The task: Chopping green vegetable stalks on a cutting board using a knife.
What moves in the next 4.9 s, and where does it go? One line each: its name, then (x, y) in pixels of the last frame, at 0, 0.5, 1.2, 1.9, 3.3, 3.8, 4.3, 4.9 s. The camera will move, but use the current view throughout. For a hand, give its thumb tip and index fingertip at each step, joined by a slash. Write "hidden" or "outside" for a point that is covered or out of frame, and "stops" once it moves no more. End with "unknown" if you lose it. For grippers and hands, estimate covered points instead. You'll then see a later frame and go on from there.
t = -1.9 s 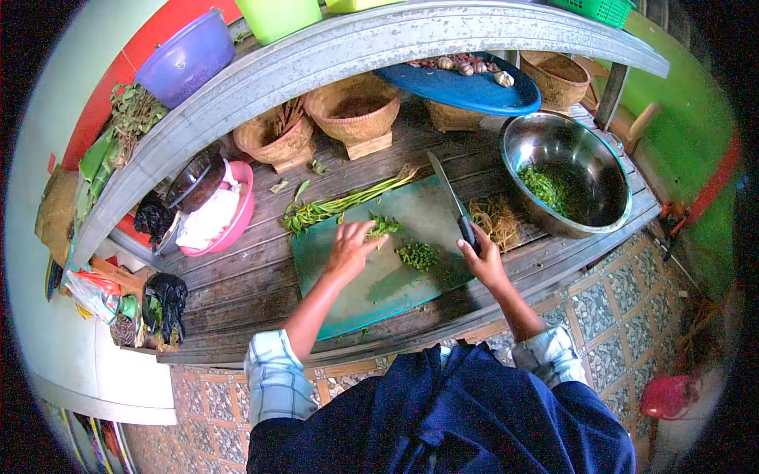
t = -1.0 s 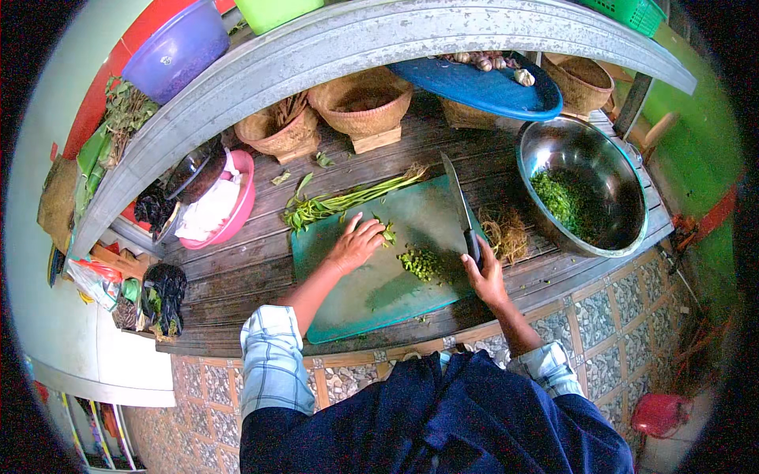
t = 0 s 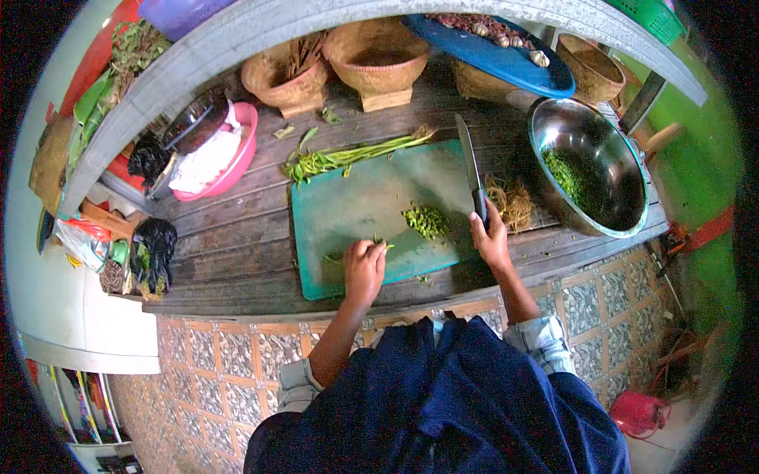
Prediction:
black-handled kitchen knife: (473, 172) (413, 261) (401, 264) (400, 264) (389, 262) (392, 270) stops
short leafy green sprigs: (377, 245) (378, 251) (383, 251) (380, 250) (370, 258) (368, 259) (366, 263) (363, 269)
left hand: (385, 253)/(384, 246) (384, 253)/(381, 250) (382, 256)/(379, 253) (379, 257)/(376, 253) (375, 260)/(372, 256) (372, 261)/(369, 259) stops
right hand: (471, 213)/(479, 198) (441, 295)/(437, 265) (432, 301)/(422, 274) (434, 302)/(424, 273) (416, 294)/(408, 267) (426, 305)/(414, 276) (416, 299)/(407, 270) (417, 302)/(407, 274)

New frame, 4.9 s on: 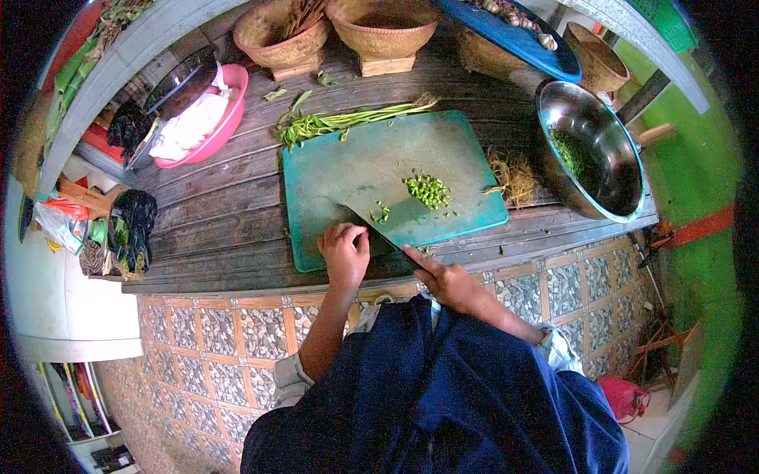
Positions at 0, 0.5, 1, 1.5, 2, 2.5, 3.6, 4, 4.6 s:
black-handled kitchen knife: (387, 237) (405, 230) (401, 238) (401, 239) (396, 234) (404, 233) (396, 242) (393, 241) (387, 240)
left hand: (364, 234)/(362, 231) (373, 232)/(369, 228) (379, 230)/(376, 226) (377, 231)/(374, 226) (377, 232)/(374, 228) (375, 234)/(373, 230) (371, 236)/(368, 232) stops
right hand: (417, 274)/(408, 244) (429, 270)/(422, 240) (433, 278)/(425, 247) (428, 275)/(422, 244) (424, 274)/(417, 241) (431, 276)/(424, 244) (427, 279)/(419, 247) (422, 277)/(415, 244) (417, 277)/(408, 245)

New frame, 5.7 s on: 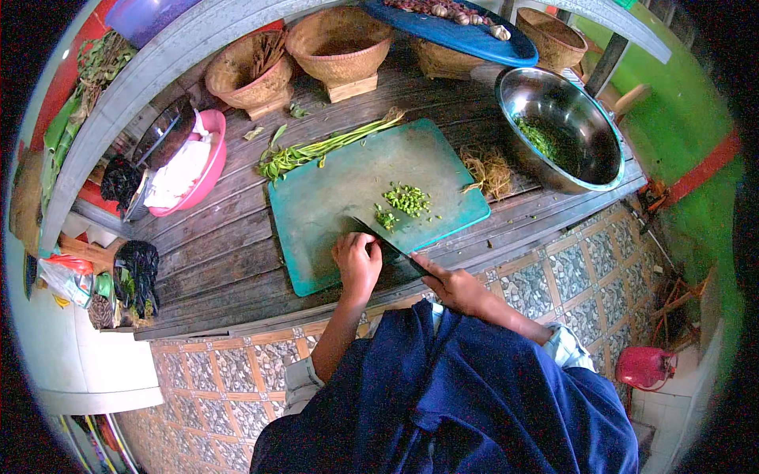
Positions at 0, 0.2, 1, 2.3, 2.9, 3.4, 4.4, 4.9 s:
left hand: (375, 244)/(372, 240) (375, 246)/(371, 242) (373, 248)/(370, 245) (371, 246)/(367, 243) (370, 250)/(367, 246) (369, 247)/(363, 245) (365, 253)/(360, 253) (366, 251)/(360, 252)

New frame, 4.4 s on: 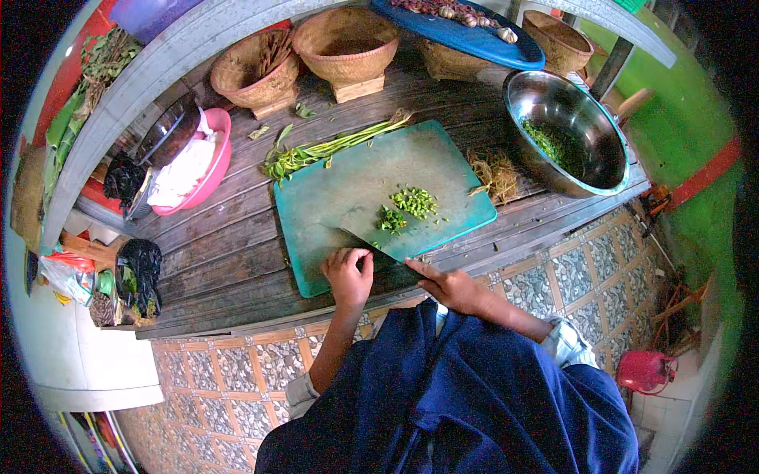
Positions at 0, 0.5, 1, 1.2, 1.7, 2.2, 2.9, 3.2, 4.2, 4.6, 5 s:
black-handled kitchen knife: (387, 255) (393, 250) (428, 229) (460, 207) (429, 210) (436, 230) (426, 243) (495, 202) (580, 154) (470, 237) (428, 255)
pile of chopped green stalks: (413, 204) (413, 204) (410, 202) (406, 204) (407, 212) (415, 214) hidden hidden (543, 140) stops
left hand: (370, 255)/(365, 255) (370, 254)/(364, 255) (384, 234)/(376, 219) (400, 239)/(376, 209) (414, 240)/(387, 195) (419, 208)/(406, 184) (422, 197)/(411, 178) (499, 154)/(489, 130) (544, 131)/(554, 95) (429, 131)/(424, 107) (366, 193)/(359, 171)
right hand: (422, 286)/(410, 257) (430, 286)/(418, 257) (455, 260)/(449, 231) (474, 248)/(475, 219) (446, 245)/(447, 217) (456, 260)/(454, 242) (438, 253)/(433, 236) (507, 220)/(501, 201) (575, 199)/(579, 193) (506, 268)/(506, 245) (470, 272)/(460, 251)

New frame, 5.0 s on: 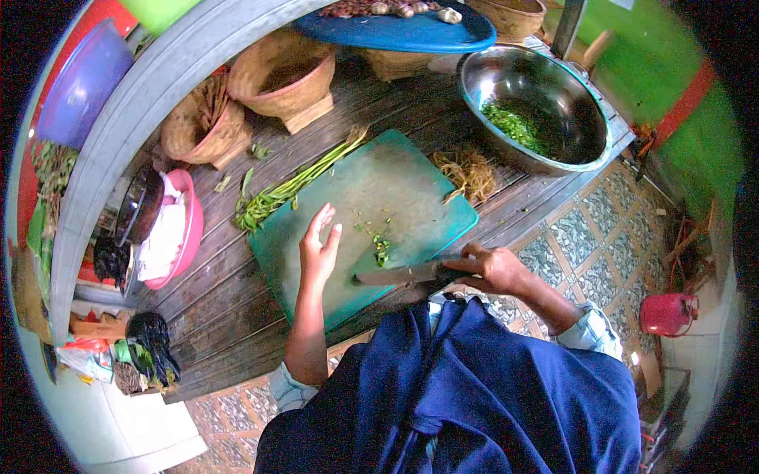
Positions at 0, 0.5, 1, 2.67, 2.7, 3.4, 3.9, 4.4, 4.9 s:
black-handled kitchen knife: (415, 274) (394, 241) (404, 221) (543, 154) (549, 149) (560, 133) (466, 206) (384, 190) (383, 188)
left hand: (339, 224)/(327, 203) (338, 252)/(325, 233) (358, 239)/(340, 214) (537, 144)/(520, 106) (540, 139)/(522, 103) (521, 113)/(525, 100) (396, 147)/(388, 130) (306, 182)/(302, 173) (309, 173)/(311, 170)
right hand: (462, 282)/(448, 262) (440, 258)/(432, 236) (440, 238)/(436, 219) (545, 196)/(551, 173) (549, 192)/(558, 170) (556, 192)/(574, 168) (468, 231)/(476, 202) (421, 225)/(417, 202) (420, 223)/(418, 200)

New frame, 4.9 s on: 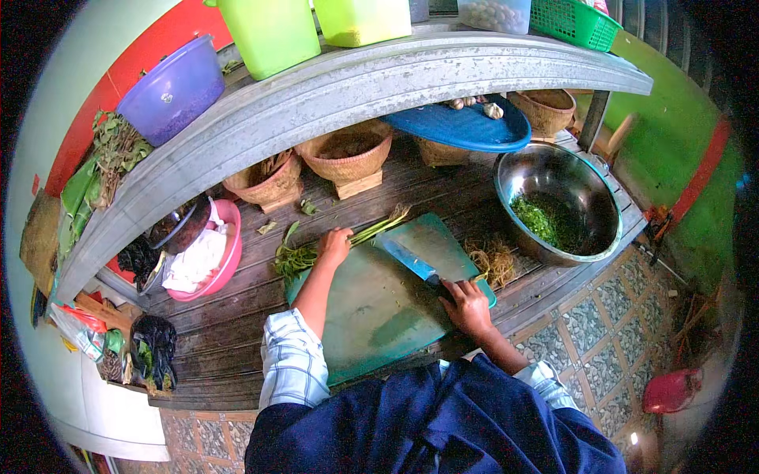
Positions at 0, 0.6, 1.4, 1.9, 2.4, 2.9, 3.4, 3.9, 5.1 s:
black-handled kitchen knife: (416, 264) (416, 265) (440, 303) (417, 318) (412, 315) (475, 309) (477, 288) (466, 271) (466, 271)
long leafy green stalk: hidden (327, 202) (351, 320) (347, 344) (350, 342) (348, 343) (340, 344) (356, 337) (403, 301)
stalk root end: hidden (385, 190) (412, 296) (418, 308) (416, 304) (471, 284) hidden hidden hidden
left hand: (348, 238)/(350, 235) (305, 214)/(305, 209) (344, 328)/(343, 322) (394, 323)/(394, 319) (394, 322)/(395, 319) (395, 325)/(396, 322) (385, 332)/(385, 324) (409, 330)/(407, 326) (393, 333)/(402, 317)
right hand: (444, 299)/(445, 279) (446, 299)/(447, 279) (467, 332)/(464, 310) (452, 350)/(444, 326) (443, 348)/(435, 325) (492, 353)/(492, 330) (494, 323)/(495, 301) (429, 340)/(423, 321) (425, 302)/(421, 291)

